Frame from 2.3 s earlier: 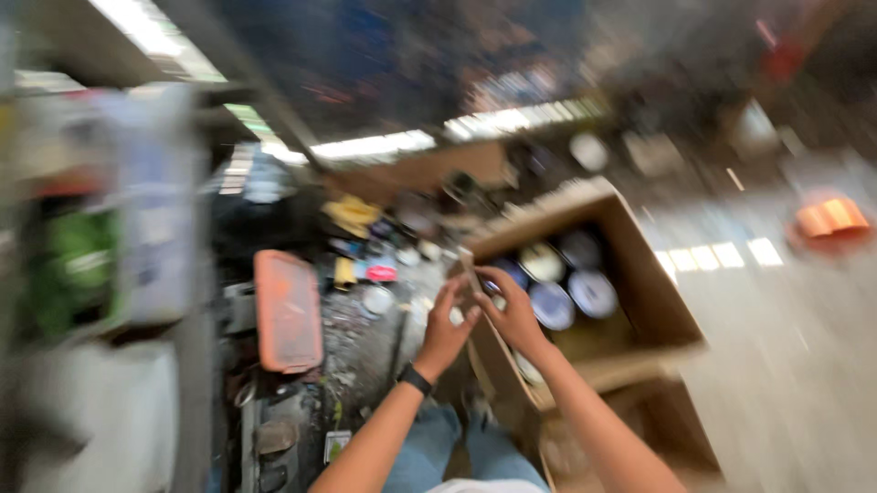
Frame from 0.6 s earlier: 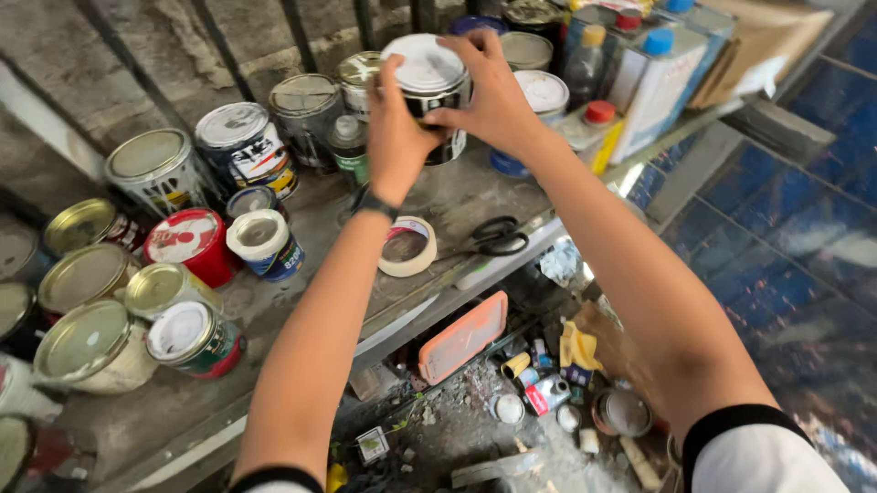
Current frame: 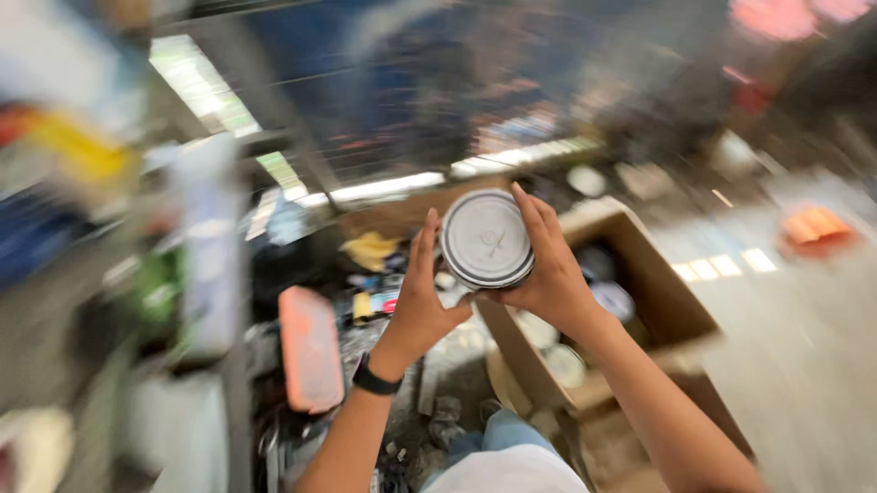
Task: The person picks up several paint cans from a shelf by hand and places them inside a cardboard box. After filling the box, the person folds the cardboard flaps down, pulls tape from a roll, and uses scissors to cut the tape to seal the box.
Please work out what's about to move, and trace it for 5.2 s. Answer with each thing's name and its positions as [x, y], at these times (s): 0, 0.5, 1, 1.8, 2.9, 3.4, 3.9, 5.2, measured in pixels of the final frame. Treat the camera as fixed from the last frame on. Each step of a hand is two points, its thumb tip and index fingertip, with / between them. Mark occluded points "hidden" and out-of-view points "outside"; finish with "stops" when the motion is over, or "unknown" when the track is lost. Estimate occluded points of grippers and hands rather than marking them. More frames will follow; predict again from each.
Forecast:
black paint can with white lid: [486, 240] [662, 306] [619, 333] [610, 342] hidden hidden hidden [608, 349]
blue paint can with white lid: hidden hidden hidden hidden outside outside outside [660, 320]
left hand: [472, 298]/[434, 214] [648, 306]/[642, 280] [609, 335]/[609, 313] [599, 341]/[603, 324] outside outside [72, 258]/outside [642, 315]/[646, 299]
right hand: [482, 301]/[516, 187] [647, 339]/[704, 284] [612, 368]/[632, 309] [601, 355]/[615, 320] outside outside [68, 263]/outside [648, 332]/[681, 299]

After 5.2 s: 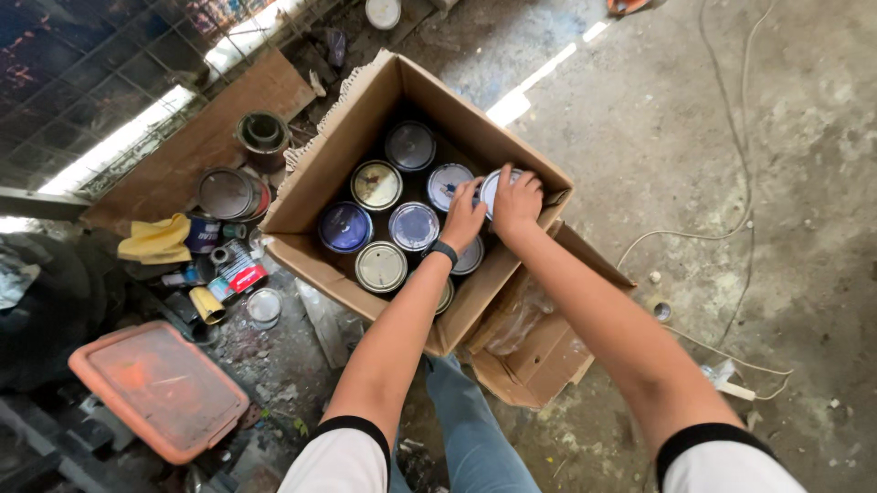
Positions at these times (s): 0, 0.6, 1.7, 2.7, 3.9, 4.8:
blue paint can with white lid: [504, 193] [497, 209] hidden hidden [509, 218] [509, 218]
black, white and yellow paint can with smudged white lid: outside outside outside outside hidden [351, 238]
left hand: [482, 204]/[479, 180] [472, 219]/[472, 199] outside outside unknown
right hand: [497, 213]/[513, 162] [484, 232]/[500, 183] outside outside unknown

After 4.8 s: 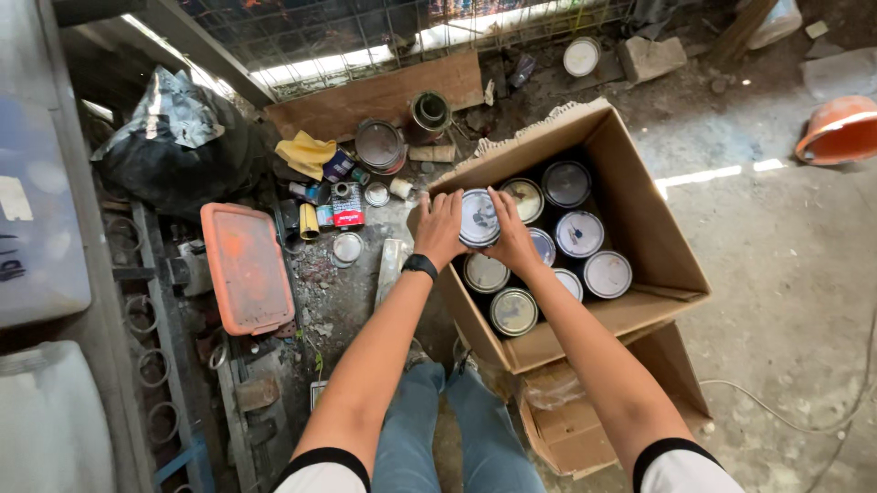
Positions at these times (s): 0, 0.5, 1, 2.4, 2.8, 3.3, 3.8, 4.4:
drip-streaked paint can with pale yellow-grey lid: outside outside outside hidden hidden [555, 253] [520, 257] [511, 263]
left hand: [470, 245]/[458, 190] [427, 281]/[401, 244] outside unknown
right hand: [474, 252]/[492, 188] [427, 261]/[431, 216] outside unknown

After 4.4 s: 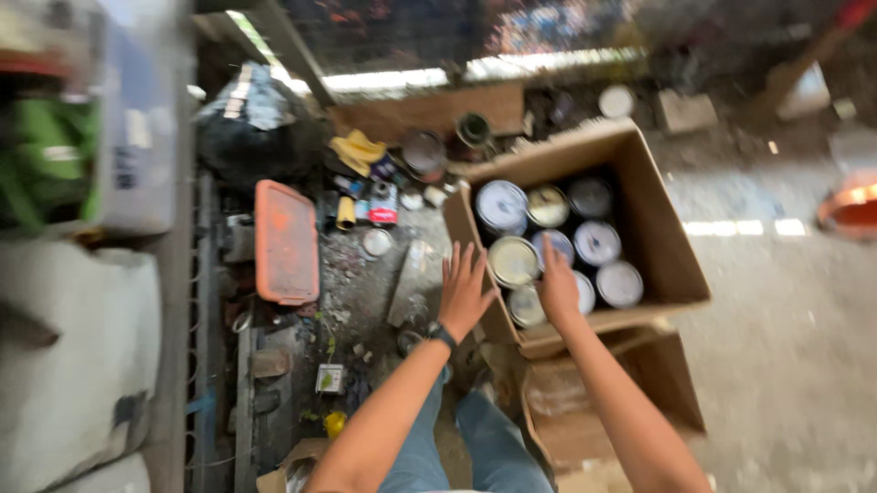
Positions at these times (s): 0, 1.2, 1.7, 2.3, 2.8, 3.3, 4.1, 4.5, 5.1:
grey paint can with crusted ridged lid: hidden outside outside hidden [421, 142] [559, 271] [542, 280] [526, 288] [541, 310]
left hand: [497, 292]/[483, 251] outside outside unknown
right hand: [538, 286]/[549, 234] outside outside unknown

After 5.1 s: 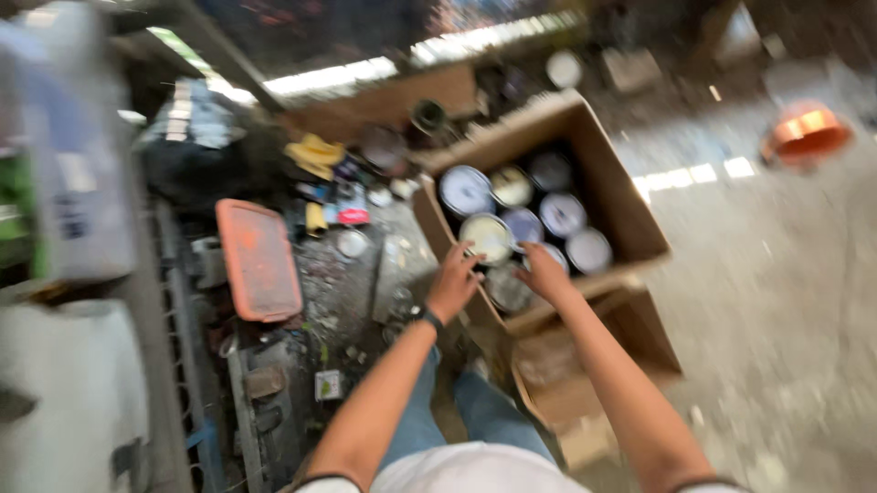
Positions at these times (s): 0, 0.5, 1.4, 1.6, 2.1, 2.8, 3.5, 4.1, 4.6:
white paint can with white-splashed gold lid: outside outside outside outside outside [466, 60] [540, 200] [531, 183] [531, 183]
left hand: [479, 277]/[482, 255] [92, 330]/[33, 308] outside outside unknown
right hand: [515, 275]/[519, 242] [145, 286]/[118, 248] outside outside unknown

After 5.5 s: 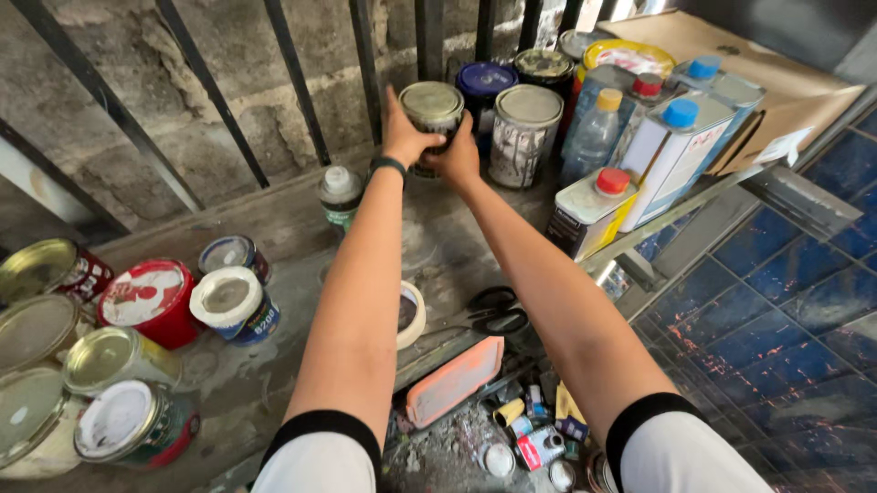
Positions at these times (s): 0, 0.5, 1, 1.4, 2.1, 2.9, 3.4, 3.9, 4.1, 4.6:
dark olive paint can with pale yellow lid: [430, 127] [468, 84] outside outside outside outside hidden hidden hidden hidden
white stained paint can with grey lid: [523, 134] [523, 134] [523, 134] [523, 134] [523, 134] [523, 134] [523, 134] [531, 107] [525, 120] [535, 87]
left hand: [442, 140]/[389, 84] [489, 109]/[429, 34] outside outside outside outside [662, 459]/[663, 426] [529, 161]/[496, 87] [534, 146]/[503, 75] [557, 122]/[520, 35]
right hand: [420, 155]/[469, 106] [466, 124]/[524, 66] outside outside outside outside [688, 475]/[712, 441] [518, 124]/[572, 67] [507, 122]/[566, 74] [523, 97]/[585, 38]

